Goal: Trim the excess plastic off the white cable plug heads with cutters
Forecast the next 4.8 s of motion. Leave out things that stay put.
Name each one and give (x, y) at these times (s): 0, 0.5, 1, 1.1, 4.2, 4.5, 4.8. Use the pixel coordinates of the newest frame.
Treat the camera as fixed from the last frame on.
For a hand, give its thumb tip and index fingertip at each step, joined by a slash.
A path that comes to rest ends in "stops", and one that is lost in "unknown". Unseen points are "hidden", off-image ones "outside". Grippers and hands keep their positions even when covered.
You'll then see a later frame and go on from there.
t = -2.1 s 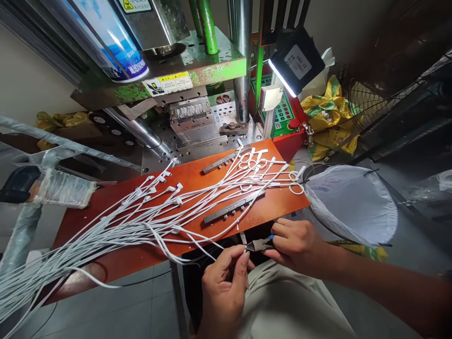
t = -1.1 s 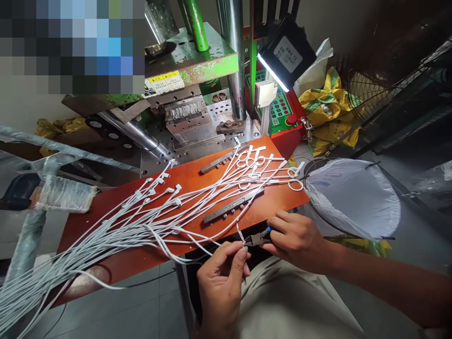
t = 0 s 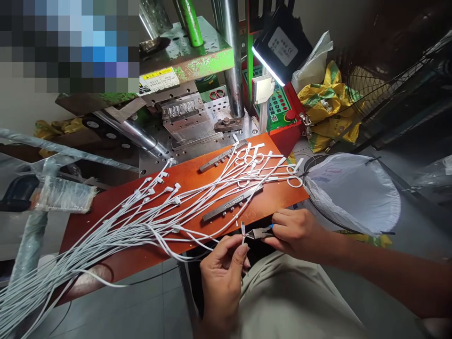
blue-handled cutters: (267, 231) (268, 228) (268, 229) (268, 230) (284, 195) stops
white cable with plug: (243, 234) (247, 233) (247, 230) (247, 230) (293, 227) (292, 225) (284, 225)
right hand: (265, 237)/(282, 241) (264, 237)/(279, 238) (265, 236)/(281, 241) (266, 236)/(282, 240) (258, 253)/(255, 265) (269, 237)/(266, 251) (272, 226)/(266, 244)

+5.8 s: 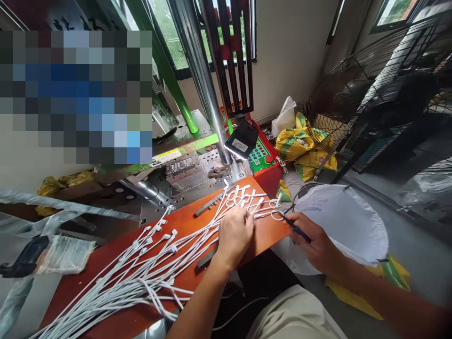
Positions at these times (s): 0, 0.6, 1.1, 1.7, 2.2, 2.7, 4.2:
blue-handled cutters: (293, 226) (257, 265) (218, 307) (226, 307) (227, 302) (229, 296) (240, 308)
white cable with plug: (250, 211) (231, 295) (207, 337) (215, 338) (216, 336) (220, 332) (224, 331)
left hand: (249, 216)/(250, 225) (233, 321)/(233, 311) (193, 337)/(208, 332) outside/(211, 337) outside/(215, 334) outside/(215, 330) (217, 338)/(223, 326)

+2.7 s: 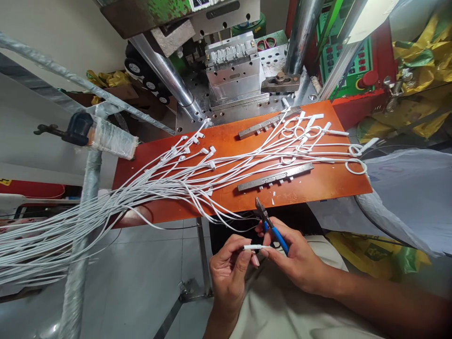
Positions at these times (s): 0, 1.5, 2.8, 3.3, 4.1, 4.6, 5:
blue-handled cutters: (270, 226) (276, 237) (278, 232) (275, 233) (283, 229) (273, 231) (273, 233)
white cable with plug: (254, 247) (256, 246) (255, 241) (254, 239) stops
left hand: (247, 250)/(250, 244) (248, 248)/(256, 243) (249, 241)/(254, 238) (246, 242)/(249, 237) stops
right hand: (261, 247)/(265, 252) (278, 251)/(284, 247) (280, 243)/(289, 248) (276, 244)/(287, 246) (284, 237)/(293, 246) (271, 242)/(283, 244) (269, 242)/(285, 245)

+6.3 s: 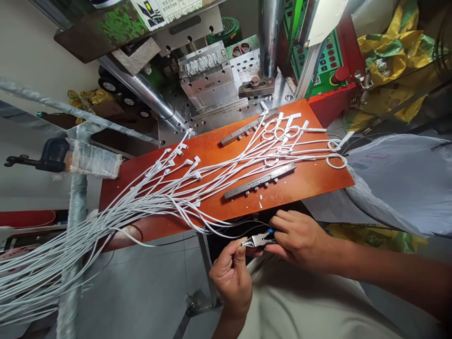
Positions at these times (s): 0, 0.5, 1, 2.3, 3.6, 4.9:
white cable with plug: (248, 244) (250, 240) (249, 240) (249, 240) (250, 240) (250, 231)
left hand: (242, 246)/(245, 241) (244, 243)/(249, 240) (243, 244)/(247, 239) (245, 244)/(248, 237) (243, 244)/(245, 235) (242, 232)/(245, 225)

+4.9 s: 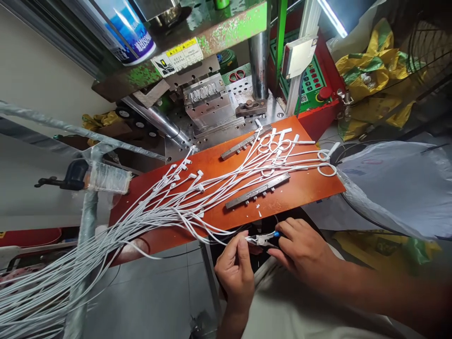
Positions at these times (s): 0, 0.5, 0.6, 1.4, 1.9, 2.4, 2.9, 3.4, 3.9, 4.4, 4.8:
blue-handled cutters: (271, 238) (272, 237) (272, 236) (271, 238) (274, 238) (278, 248) (278, 244) (274, 241) (284, 270) (276, 242) (274, 244)
white cable with plug: (251, 239) (249, 238) (249, 238) (249, 244) (252, 247) (254, 248) (252, 248) (252, 245) (252, 255) (254, 243) (253, 246)
left hand: (243, 241)/(247, 234) (246, 247)/(246, 235) (248, 250)/(246, 237) (248, 255)/(248, 244) (242, 248)/(246, 242) (248, 245)/(255, 265) (244, 244)/(253, 262) (243, 244)/(254, 257) (245, 247)/(252, 266) (241, 242)/(253, 253) (244, 244)/(254, 258)
right hand: (270, 246)/(281, 252) (270, 242)/(281, 249) (270, 243)/(281, 251) (268, 248)/(285, 249) (274, 247)/(289, 247) (276, 255)/(299, 269) (278, 252)/(289, 263) (272, 251)/(283, 256) (279, 247)/(309, 275) (275, 250)/(291, 261) (273, 253)/(288, 261)

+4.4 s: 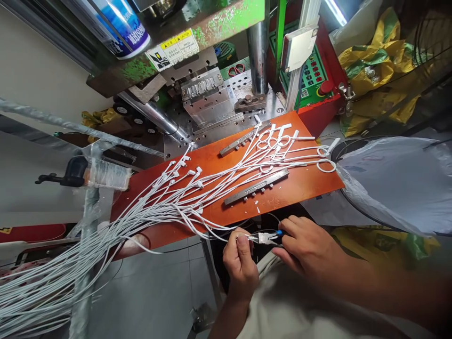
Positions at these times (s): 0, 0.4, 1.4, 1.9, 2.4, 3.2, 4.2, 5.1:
blue-handled cutters: (274, 237) (273, 239) (284, 227) (278, 232) (277, 231) (278, 236) (275, 231) (275, 229)
white cable with plug: (253, 238) (252, 241) (257, 239) (252, 232) (251, 232) (251, 234) (247, 229) (249, 226)
left hand: (239, 237)/(252, 248) (242, 240)/(252, 252) (245, 230)/(256, 245) (245, 232)/(259, 236) (247, 233)/(259, 236) (247, 235)/(259, 241) (244, 229)/(254, 236) (245, 223)/(253, 235)
right hand: (273, 245)/(289, 256) (271, 248)/(286, 256) (283, 238)/(295, 249) (276, 242)/(286, 248) (276, 239)/(287, 247) (277, 242)/(291, 251) (274, 241)/(283, 250) (275, 232)/(287, 242)

